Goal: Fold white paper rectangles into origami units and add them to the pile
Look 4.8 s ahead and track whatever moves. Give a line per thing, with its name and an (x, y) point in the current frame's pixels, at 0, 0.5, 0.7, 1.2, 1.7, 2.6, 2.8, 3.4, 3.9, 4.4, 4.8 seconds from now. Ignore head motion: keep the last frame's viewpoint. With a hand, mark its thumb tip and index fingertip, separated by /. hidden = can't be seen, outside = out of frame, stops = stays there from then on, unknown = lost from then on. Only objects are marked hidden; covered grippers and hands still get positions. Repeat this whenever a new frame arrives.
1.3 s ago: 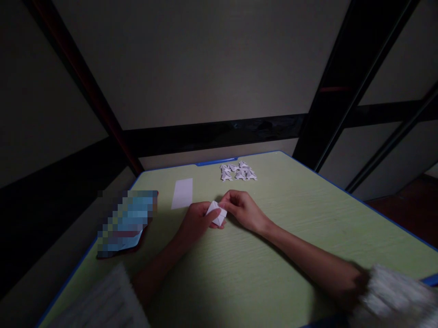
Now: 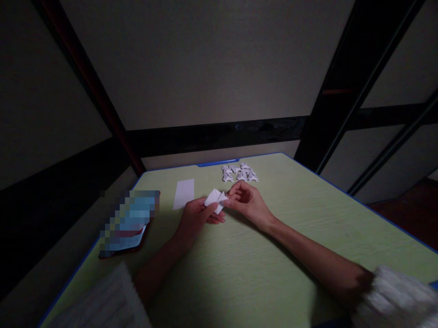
folded white origami paper: (216, 200) (216, 200) (216, 200) (214, 199) (215, 199) (215, 206) (213, 203) (213, 202) (218, 210) (219, 210) (224, 219)
left hand: (221, 204)/(221, 207) (221, 205)/(223, 209) (221, 204)/(223, 209) (217, 201)/(222, 204) (219, 202)/(222, 204) (222, 205)/(223, 210) (220, 203)/(220, 208) (220, 201)/(221, 206) (225, 211)/(226, 212) (226, 211)/(226, 215) (232, 220)/(233, 222)
right hand: (223, 204)/(231, 197) (219, 208)/(224, 203) (219, 207)/(223, 203) (221, 203)/(222, 200) (221, 203)/(220, 201) (223, 208)/(225, 211) (222, 208)/(229, 204) (223, 204)/(227, 208) (220, 212)/(229, 217) (220, 215)/(227, 219) (222, 209)/(232, 218)

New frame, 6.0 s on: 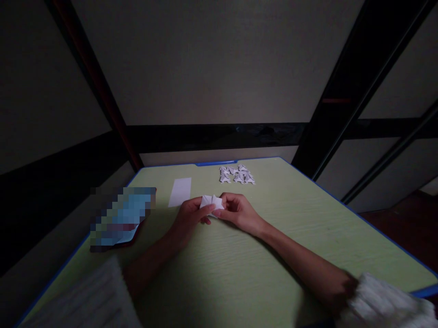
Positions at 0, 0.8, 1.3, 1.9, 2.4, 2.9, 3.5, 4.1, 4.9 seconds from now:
folded white origami paper: (212, 204) (209, 200) (209, 200) (209, 202) (209, 203) (212, 219) stops
left hand: (216, 206)/(218, 205) (214, 203)/(211, 203) (215, 206)/(213, 201) (215, 206)/(213, 202) (216, 206)/(214, 204) (217, 213)/(215, 219) (219, 220)/(216, 226) stops
right hand: (212, 219)/(224, 211) (215, 210)/(224, 195) (215, 207)/(218, 201) (215, 210)/(216, 202) (217, 202)/(218, 204) (215, 212)/(219, 216) (216, 218)/(220, 219) (215, 213)/(219, 215) (213, 210)/(219, 212)

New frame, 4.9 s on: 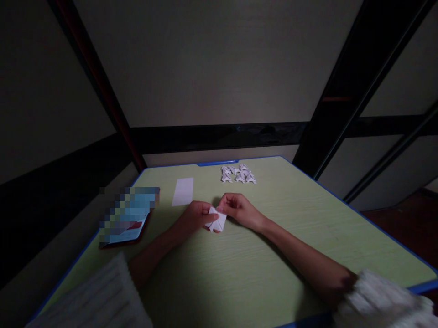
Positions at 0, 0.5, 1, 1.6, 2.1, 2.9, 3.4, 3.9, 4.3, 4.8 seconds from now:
folded white origami paper: (216, 220) (217, 221) (219, 220) (218, 209) (215, 211) (216, 206) (215, 207) (214, 209) (213, 204) (212, 200)
left hand: (222, 217)/(219, 220) (223, 220)/(220, 223) (224, 217)/(222, 220) (220, 205)/(225, 213) (220, 210)/(222, 211) (219, 208)/(221, 210) (218, 209)/(219, 211) (218, 210)/(219, 213) (217, 205)/(217, 207) (218, 204)/(218, 202)
right hand: (215, 208)/(221, 210) (216, 219)/(225, 219) (219, 210)/(225, 216) (222, 200)/(227, 208) (218, 202)/(224, 210) (220, 199)/(225, 206) (218, 205)/(222, 208) (218, 207)/(222, 212) (221, 198)/(219, 203) (218, 206)/(225, 199)

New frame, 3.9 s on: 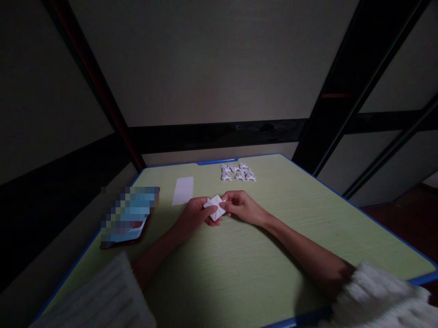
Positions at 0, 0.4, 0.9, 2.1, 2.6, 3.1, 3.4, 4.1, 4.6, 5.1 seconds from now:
folded white origami paper: (215, 207) (213, 202) (213, 198) (212, 198) (212, 203) (212, 203) (210, 200) (212, 200) (211, 201) (214, 205)
left hand: (218, 208)/(220, 211) (217, 203)/(218, 205) (219, 202)/(218, 200) (216, 199)/(219, 201) (218, 201)/(220, 205) (219, 203)/(221, 205) (216, 199)/(217, 202) (218, 199)/(219, 199) (219, 201)/(219, 205) (221, 205)/(222, 210)
right hand: (218, 204)/(223, 209) (222, 196)/(220, 201) (218, 203)/(225, 197) (219, 204)/(217, 203) (219, 205)/(218, 207) (220, 205)/(220, 206) (220, 198)/(224, 203) (223, 204)/(223, 207) (222, 205)/(222, 208) (220, 206)/(225, 211)

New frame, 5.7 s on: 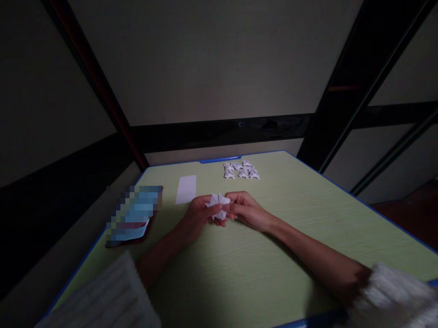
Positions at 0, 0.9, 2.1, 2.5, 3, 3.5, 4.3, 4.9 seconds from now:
folded white origami paper: (218, 206) (219, 198) (225, 202) (221, 193) (215, 196) (218, 196) stops
left hand: (226, 206)/(227, 210) (213, 190)/(223, 205) (226, 205)/(223, 215) (210, 188)/(223, 205) (215, 197)/(217, 197) (219, 198)/(220, 198) (222, 204)/(222, 204) (225, 206)/(223, 205)
right hand: (222, 207)/(229, 214) (225, 202)/(229, 210) (225, 194)/(236, 202) (235, 195)/(228, 198) (229, 198)/(221, 196) (223, 207)/(219, 207) (219, 203)/(224, 205) (221, 203)/(224, 204)

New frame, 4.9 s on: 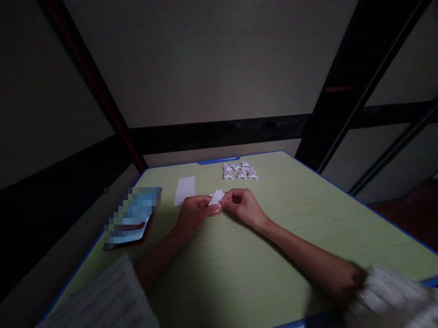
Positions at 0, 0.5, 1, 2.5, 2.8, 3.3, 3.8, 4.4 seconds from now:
folded white origami paper: (217, 199) (218, 198) (219, 200) (221, 199) (221, 196) (222, 197) (225, 205) (221, 202)
left hand: (223, 206)/(221, 206) (221, 207)/(219, 205) (222, 209)/(220, 207) (224, 207)/(222, 213) (222, 204)/(223, 209) (223, 208)/(223, 214) (224, 212)/(222, 218) (223, 205)/(217, 203)
right hand: (219, 203)/(222, 204) (220, 204)/(227, 208) (220, 207)/(227, 208) (222, 212)/(223, 215) (221, 206)/(224, 209) (220, 210)/(221, 212) (218, 211)/(224, 209) (220, 201)/(225, 198)

